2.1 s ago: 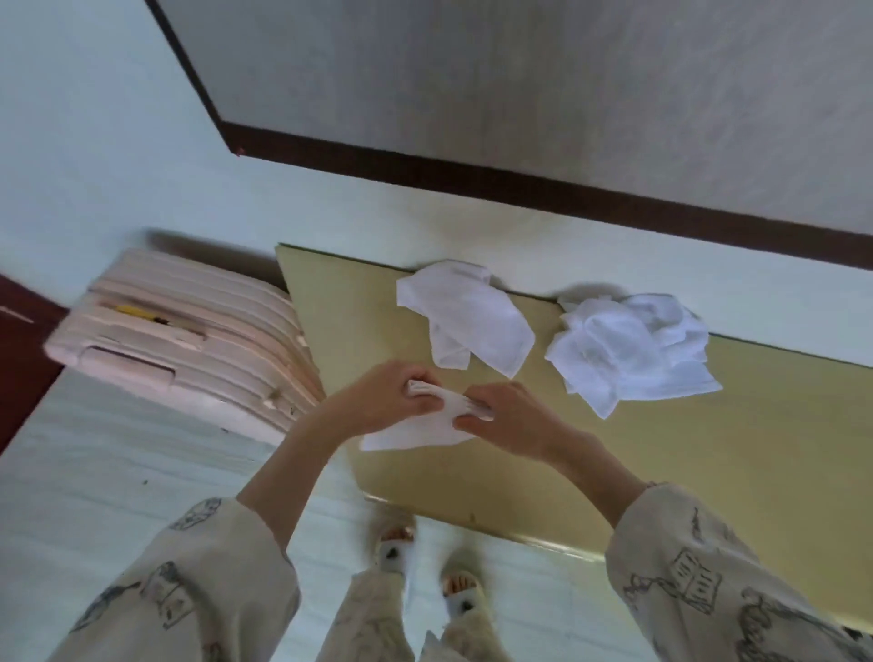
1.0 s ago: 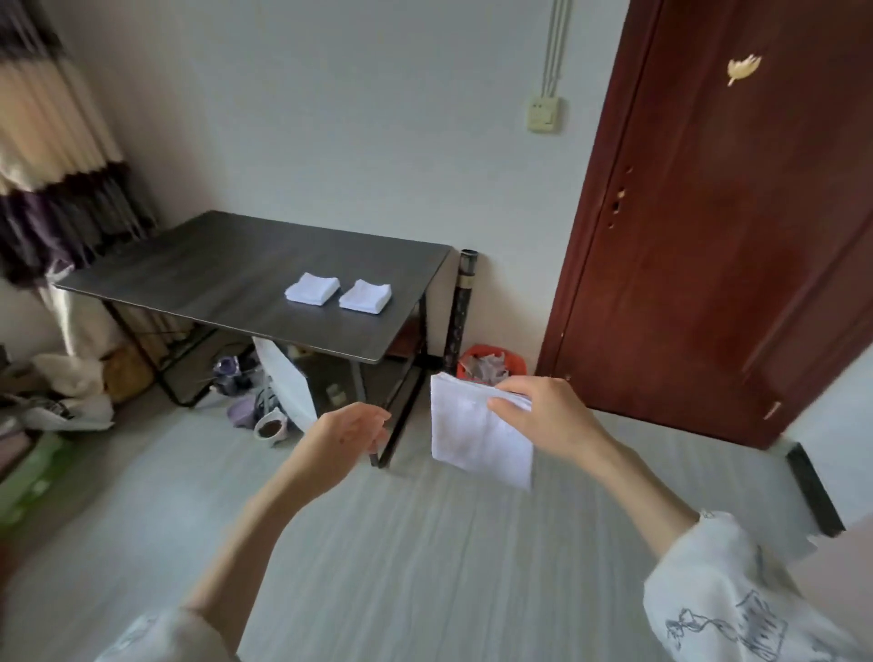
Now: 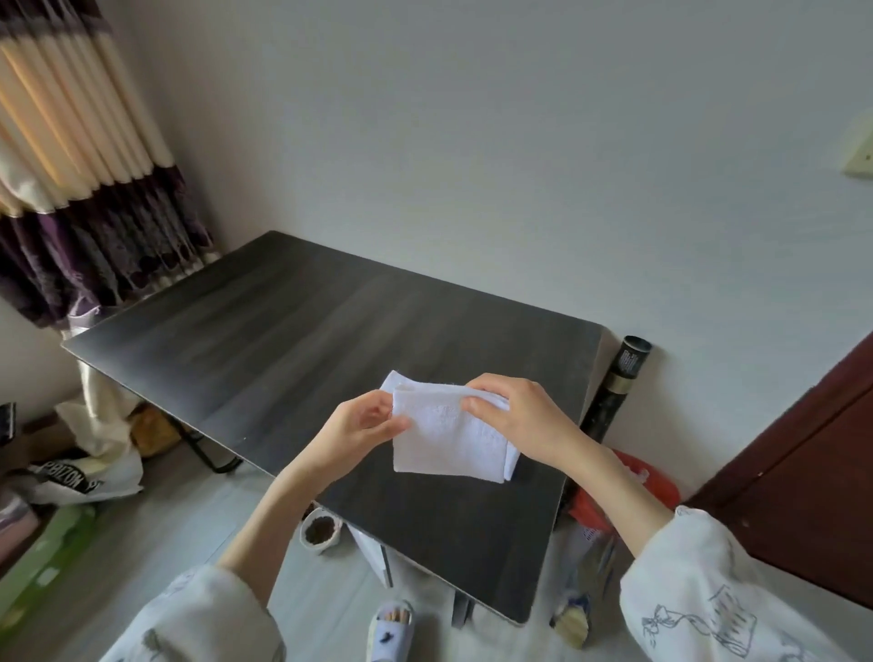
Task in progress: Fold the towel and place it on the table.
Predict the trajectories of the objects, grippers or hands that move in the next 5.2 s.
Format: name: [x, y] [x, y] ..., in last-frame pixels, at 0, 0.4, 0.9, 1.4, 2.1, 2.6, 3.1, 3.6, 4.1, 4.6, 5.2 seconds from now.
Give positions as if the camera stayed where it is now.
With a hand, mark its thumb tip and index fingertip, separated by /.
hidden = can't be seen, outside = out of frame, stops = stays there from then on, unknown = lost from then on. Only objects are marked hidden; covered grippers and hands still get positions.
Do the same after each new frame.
small white towel: [449, 433] [401, 351] [398, 383] [399, 396] [397, 395] [397, 395] hidden hidden hidden hidden hidden
left hand: [413, 418]/[403, 424] [386, 342]/[389, 342] [385, 371]/[388, 373] [384, 381]/[388, 382] [379, 368]/[380, 364] [510, 451]/[520, 452] outside unknown
right hand: [464, 398]/[456, 403] [421, 337]/[424, 342] [416, 366]/[419, 372] [421, 380]/[424, 387] [434, 386]/[446, 376] [556, 480]/[565, 474] unknown

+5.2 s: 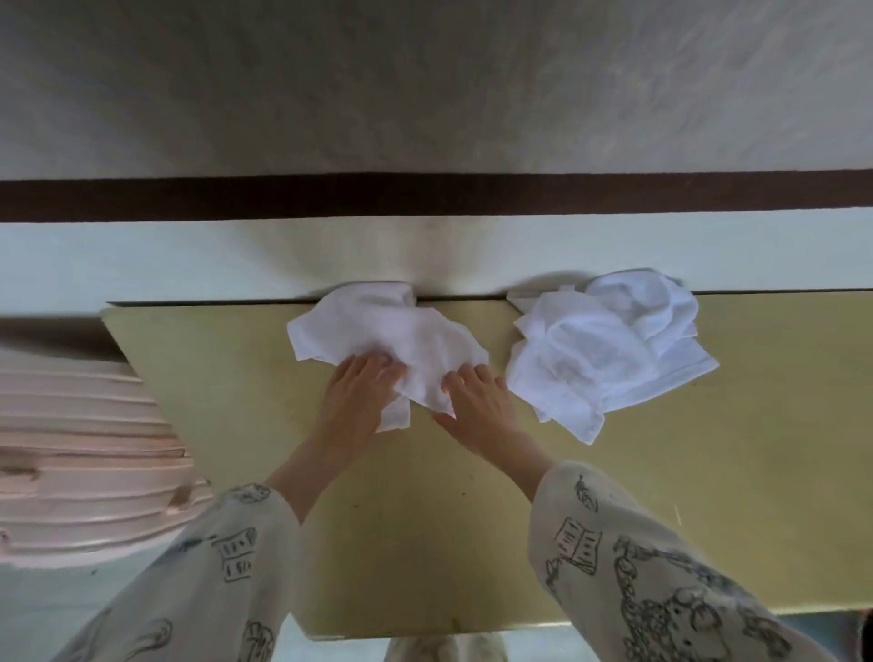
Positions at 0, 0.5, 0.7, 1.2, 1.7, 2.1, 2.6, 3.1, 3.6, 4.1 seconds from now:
small white towel: [400, 344] [406, 353] [458, 365] [507, 506] [515, 570] [494, 603] [480, 548] stops
left hand: [384, 404]/[399, 377] [361, 353]/[368, 345] [322, 332]/[343, 319] [323, 442]/[341, 428] [336, 576]/[342, 589] [378, 609]/[381, 609] [383, 500]/[379, 494] [379, 496]/[373, 495] [378, 495]/[370, 493] [455, 544]/[457, 504]
right hand: [435, 403]/[446, 378] [488, 342]/[492, 345] [547, 330]/[542, 327] [774, 438]/[714, 418] [698, 558]/[692, 577] [612, 586]/[609, 589] [569, 489]/[565, 484] [563, 482]/[559, 478] [562, 482]/[563, 475] [500, 534]/[490, 501]

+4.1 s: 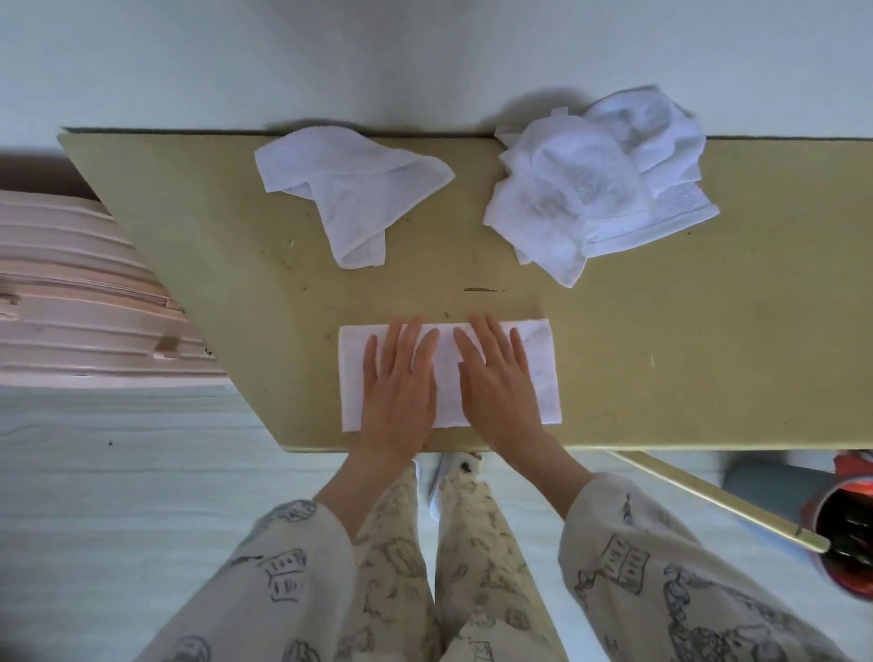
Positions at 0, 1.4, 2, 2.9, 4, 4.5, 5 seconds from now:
small white towel: [449, 375] [442, 377] [441, 346] [469, 345] [488, 351] [479, 351] [469, 352]
left hand: [425, 371]/[429, 338] [356, 352]/[343, 354] [387, 295]/[379, 288] [513, 341]/[511, 330] [485, 377]/[493, 356] [450, 347]/[476, 320] [460, 386]/[452, 304]
right hand: [470, 368]/[464, 340] [424, 367]/[436, 325] [491, 326]/[479, 315] [542, 368]/[519, 361] [526, 369]/[524, 372] [498, 361]/[509, 323] [485, 356]/[502, 316]

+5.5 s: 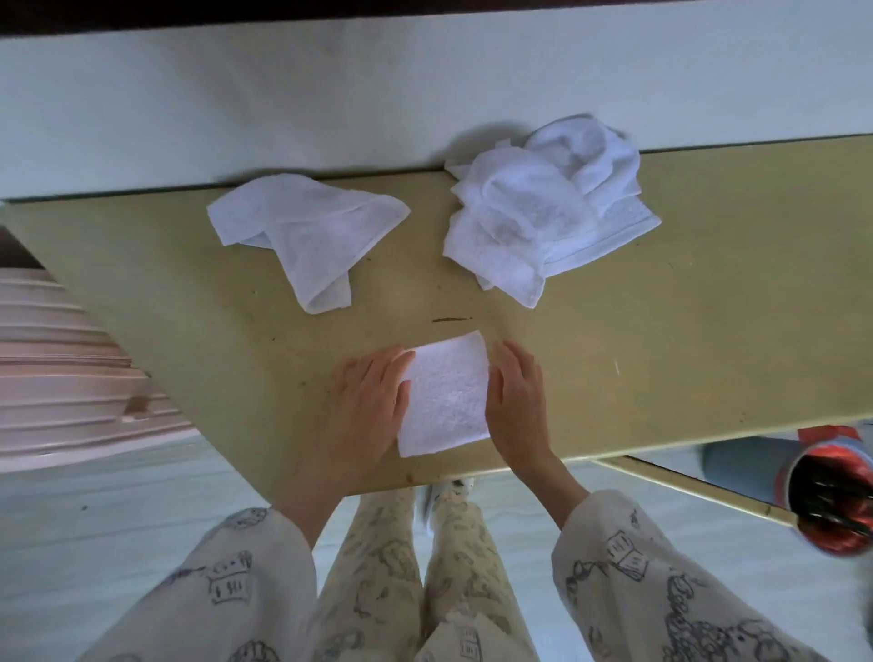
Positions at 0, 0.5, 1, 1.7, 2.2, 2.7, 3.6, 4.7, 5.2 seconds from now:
small white towel: [445, 393] [436, 406] [412, 400] outside hidden hidden hidden hidden outside
left hand: [404, 380]/[406, 356] [407, 386]/[386, 371] [388, 387]/[369, 386] outside unknown
right hand: [496, 367]/[496, 344] [456, 381]/[483, 355] [418, 391]/[433, 335] unknown

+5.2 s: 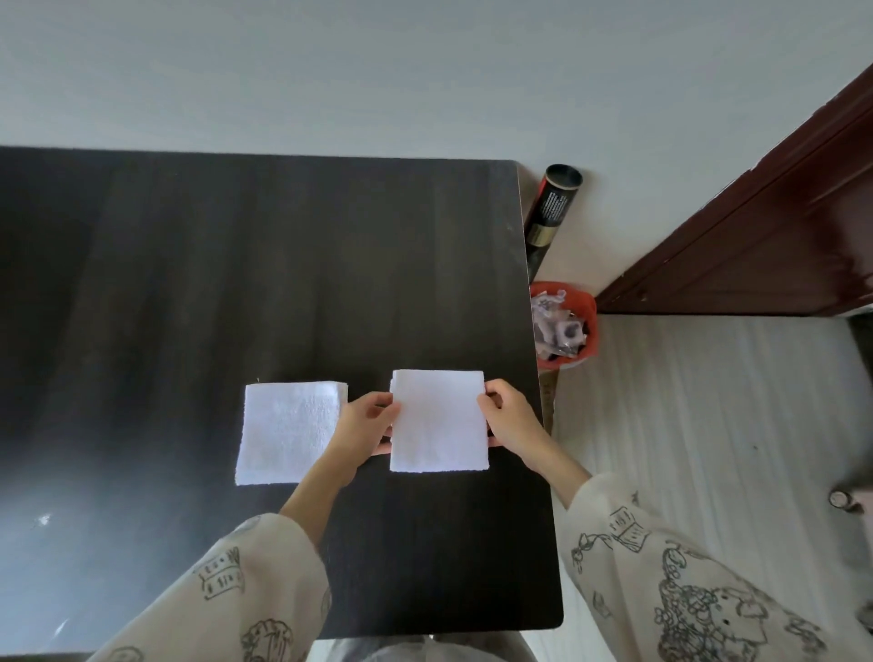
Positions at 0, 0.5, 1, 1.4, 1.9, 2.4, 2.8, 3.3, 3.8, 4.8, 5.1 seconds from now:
left hand: [395, 403]/[398, 399] [398, 400]/[395, 396] [387, 406]/[379, 399] [449, 412]/[448, 394] outside outside outside outside outside outside outside
right hand: [480, 393]/[476, 388] [477, 392]/[477, 390] [482, 395]/[492, 393] [552, 455]/[545, 455] outside outside outside outside outside outside outside

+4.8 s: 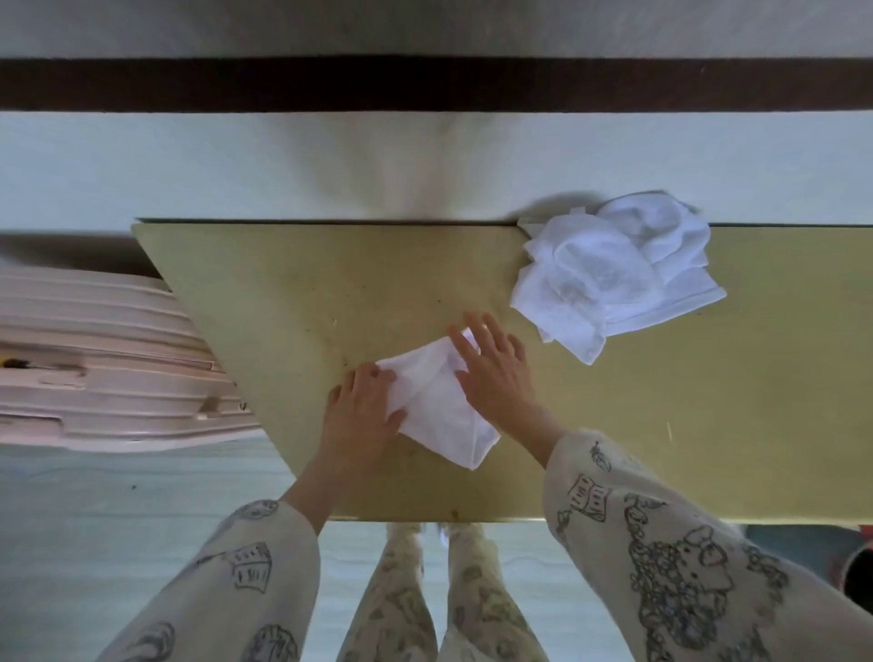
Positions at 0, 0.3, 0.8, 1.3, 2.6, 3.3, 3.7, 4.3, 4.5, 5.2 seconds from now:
small white towel: [436, 399] [427, 397] [432, 256] [448, 375] [442, 391] stops
left hand: [394, 421]/[387, 384] [346, 394]/[355, 382] [285, 207]/[293, 210] [357, 432]/[358, 431] [347, 359]/[348, 359] [409, 339]/[409, 338] [424, 345]/[419, 343] [414, 334]/[415, 338] [402, 342]/[413, 331] [419, 388]/[417, 348]
right hand: [461, 369]/[454, 325] [472, 329]/[468, 325] [593, 187]/[587, 194] [560, 430]/[550, 423] [518, 335]/[526, 341] [485, 339]/[484, 332] [480, 346]/[482, 343] [482, 326]/[478, 327] [484, 331]/[477, 323] [466, 383]/[474, 340]

